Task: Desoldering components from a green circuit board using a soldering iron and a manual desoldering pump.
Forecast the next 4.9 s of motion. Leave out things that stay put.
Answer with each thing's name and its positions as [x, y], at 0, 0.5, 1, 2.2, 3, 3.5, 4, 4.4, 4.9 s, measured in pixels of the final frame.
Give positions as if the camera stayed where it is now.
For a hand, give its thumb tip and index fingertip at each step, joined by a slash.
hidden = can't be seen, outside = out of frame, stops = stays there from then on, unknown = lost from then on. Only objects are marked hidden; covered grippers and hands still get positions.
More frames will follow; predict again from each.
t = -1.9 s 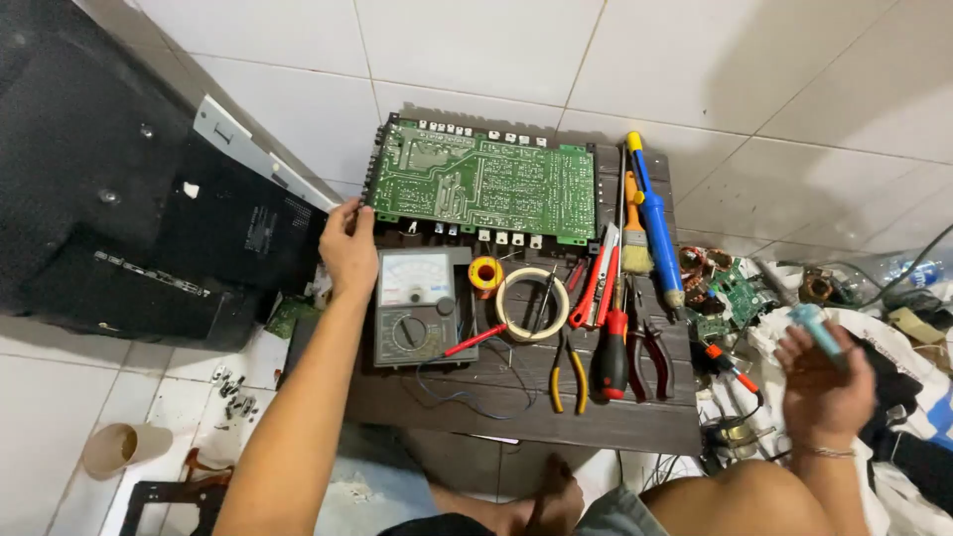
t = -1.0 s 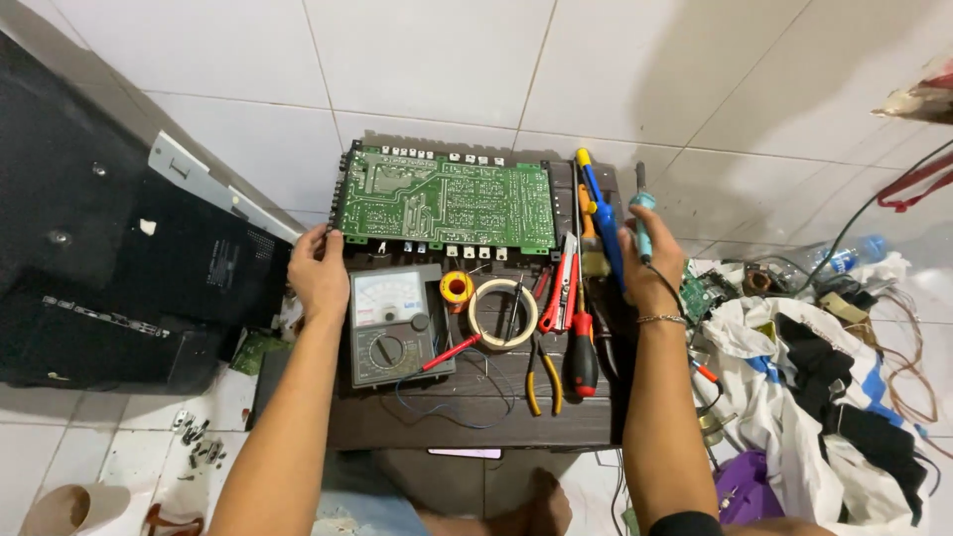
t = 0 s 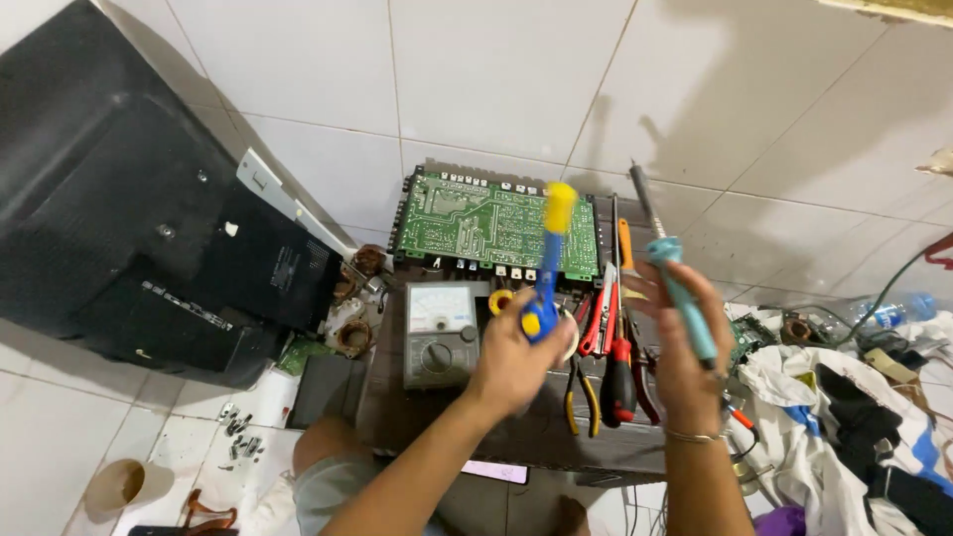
light blue soldering iron: [669, 261] [531, 375] [648, 249] [600, 260] stops
blue and yellow desoldering pump: [545, 298] [523, 486] [528, 366] [441, 177] [438, 169] [438, 171] [439, 170] stops
left hand: [578, 333]/[557, 314] [531, 500]/[542, 459] [528, 370]/[545, 357] [435, 170]/[452, 159] [439, 160]/[447, 152] [440, 162]/[447, 152] [442, 162]/[448, 154] [444, 162]/[452, 154] [454, 164]/[458, 158]
right hand: [666, 310]/[673, 262] [567, 411]/[529, 383] [675, 248]/[661, 247] [616, 251]/[605, 251] [607, 251]/[599, 249] stops

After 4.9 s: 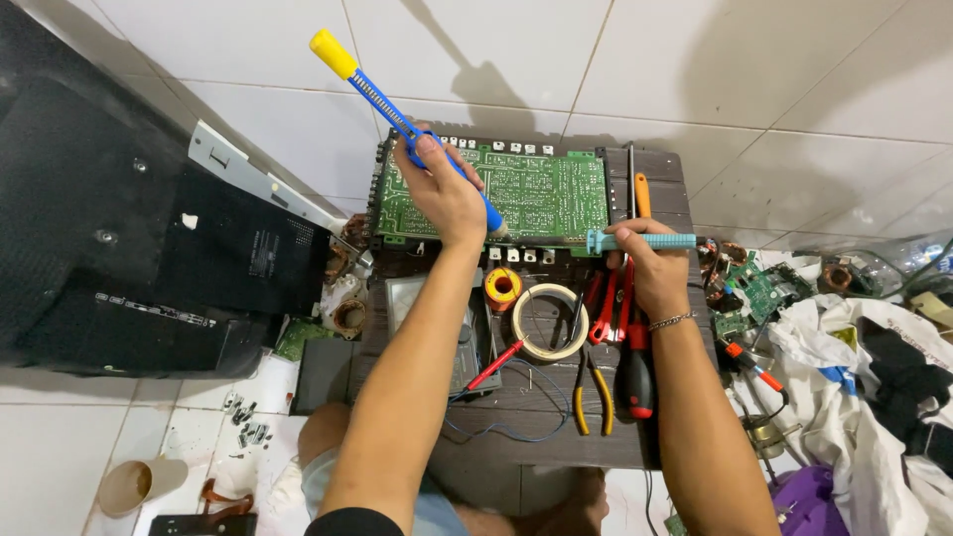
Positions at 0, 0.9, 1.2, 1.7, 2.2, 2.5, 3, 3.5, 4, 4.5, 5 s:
light blue soldering iron: [603, 241] [633, 334] [648, 434] [657, 387] [625, 239] [610, 246] [608, 245] [608, 246] [608, 247] [608, 245] [650, 232]
blue and yellow desoldering pump: [418, 140] [545, 485] [586, 532] [621, 499] [402, 189] [405, 123] [413, 130] [417, 137] [427, 133] [436, 139] [383, 148]
left hand: [420, 140]/[426, 130] [554, 522]/[542, 474] outside/[578, 516] [649, 531]/[620, 487] [377, 208]/[417, 166] [392, 131]/[409, 106] [411, 132]/[421, 112] [414, 139]/[424, 118] [424, 136]/[431, 116] [442, 142]/[445, 129] [358, 156]/[394, 121]
right hand: [615, 231]/[607, 227] [689, 341]/[640, 321] [699, 472]/[653, 432] [696, 422]/[664, 382] [655, 229]/[634, 228] [627, 234]/[617, 232] [622, 232]/[614, 232] [621, 233]/[614, 233] [622, 232]/[615, 233] [621, 231]/[616, 232] [677, 223]/[661, 218]

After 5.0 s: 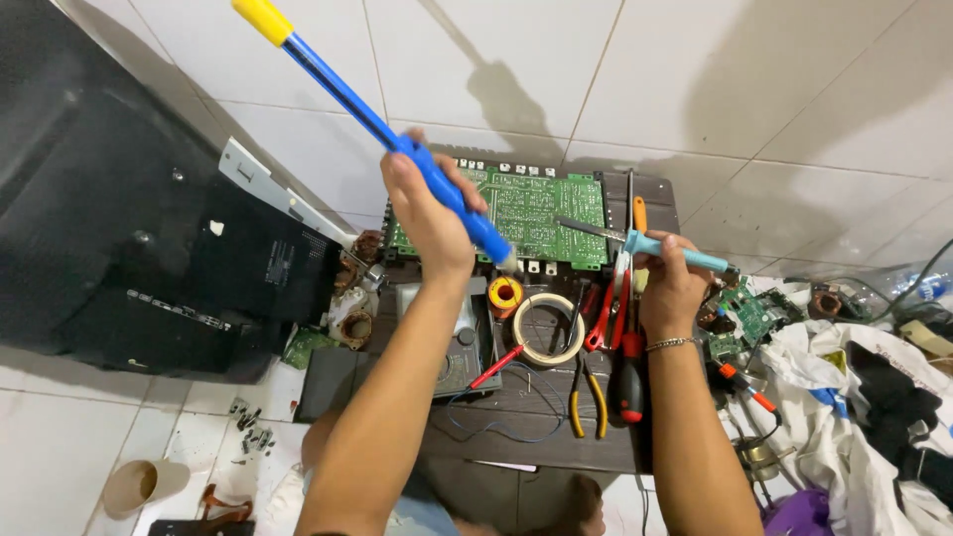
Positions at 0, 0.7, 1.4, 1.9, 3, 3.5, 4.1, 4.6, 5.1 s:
light blue soldering iron: [642, 244] [664, 405] [660, 258] [612, 261] [603, 263] stops
blue and yellow desoldering pump: [412, 155] [621, 533] [581, 418] [432, 130] [441, 146] stops
left hand: [393, 159]/[422, 133] outside/[622, 521] [598, 446]/[605, 409] [429, 132]/[446, 117] [440, 143]/[451, 132] stops
right hand: [666, 236]/[652, 232] [687, 447]/[664, 413] [679, 257]/[667, 253] [628, 252]/[616, 256] [621, 255]/[608, 256] [621, 256]/[610, 257] [624, 256]/[610, 254] [620, 254]/[608, 253] [617, 255]/[604, 253]

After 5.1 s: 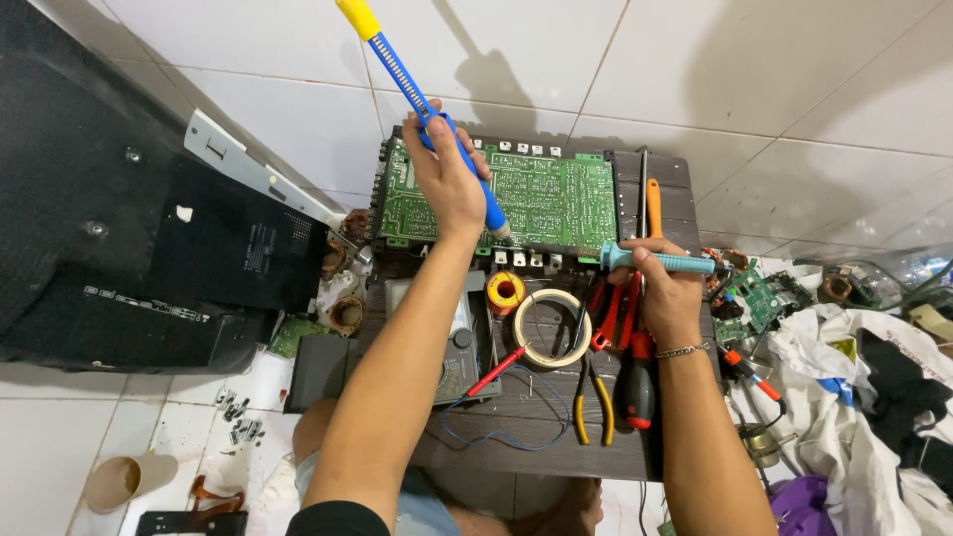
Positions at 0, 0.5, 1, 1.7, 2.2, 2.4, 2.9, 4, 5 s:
light blue soldering iron: [615, 258] [620, 258] [620, 256] [620, 256] [621, 255] [620, 256] [621, 255] [632, 252] [670, 396]
blue and yellow desoldering pump: [430, 124] [432, 124] [432, 123] [431, 125] [433, 124] [433, 124] [441, 116] [430, 119] [575, 502]
left hand: [434, 122]/[441, 107] [435, 121]/[442, 107] [435, 121]/[442, 107] [433, 120]/[440, 106] [434, 120]/[441, 105] [433, 120]/[440, 106] [443, 117]/[450, 100] [425, 121]/[441, 109] outside/[578, 490]
right hand: [633, 247]/[619, 244] [639, 251]/[623, 245] [640, 247]/[625, 243] [640, 247]/[623, 244] [640, 247]/[624, 244] [640, 246]/[624, 243] [642, 246]/[625, 243] [657, 243]/[638, 241] [713, 425]/[676, 385]

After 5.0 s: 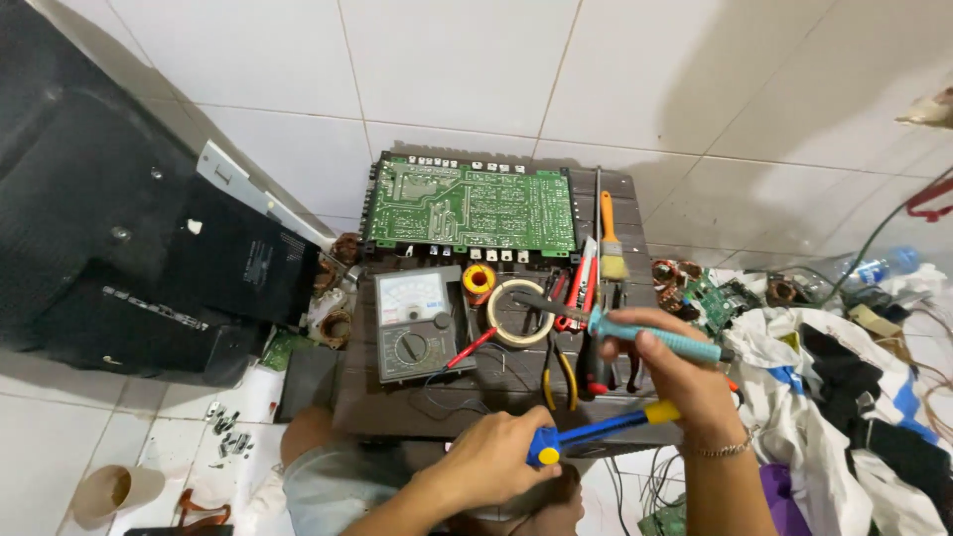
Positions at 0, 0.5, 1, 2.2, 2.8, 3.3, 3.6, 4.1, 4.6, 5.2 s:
light blue soldering iron: [606, 326] [724, 396] [708, 356] hidden hidden hidden hidden hidden hidden hidden
blue and yellow desoldering pump: [543, 444] [666, 500] [571, 348] [449, 222] [449, 237] [611, 233] [594, 232] [596, 214] stops
left hand: [559, 473]/[546, 435] [663, 523]/[663, 482] [565, 342]/[563, 338] [393, 195]/[444, 190] [396, 210]/[450, 201] [459, 258]/[450, 250] [493, 284]/[483, 269] [483, 265]/[474, 266] [493, 239]/[487, 256] [487, 242]/[488, 254]
right hand: [637, 342]/[611, 319] [739, 433]/[723, 396] [727, 356]/[713, 361] [678, 338]/[667, 320] [534, 325]/[532, 294] [606, 282]/[623, 286] [588, 286]/[610, 276] [547, 262]/[546, 225] [546, 239]/[549, 215] [540, 239]/[549, 217]

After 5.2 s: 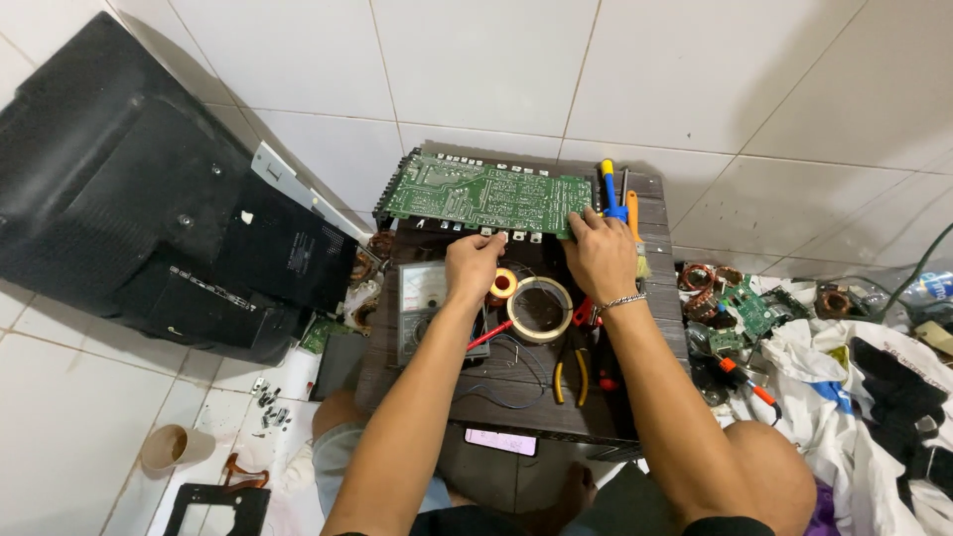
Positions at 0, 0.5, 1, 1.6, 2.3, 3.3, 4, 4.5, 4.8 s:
left hand: [505, 239]/[506, 251] [503, 234]/[504, 246] [502, 239]/[502, 246] [501, 239]/[501, 256] [503, 237]/[501, 256] [499, 241]/[503, 253] [495, 234]/[499, 247] [391, 202]/[375, 206] [390, 214]/[378, 215]
right hand: [560, 238]/[569, 216] [560, 240]/[568, 218] [559, 240]/[568, 216] [557, 241]/[568, 218] [558, 240]/[568, 217] [557, 240]/[568, 217] [558, 238]/[569, 216] [554, 252]/[566, 227] [555, 262]/[565, 232]

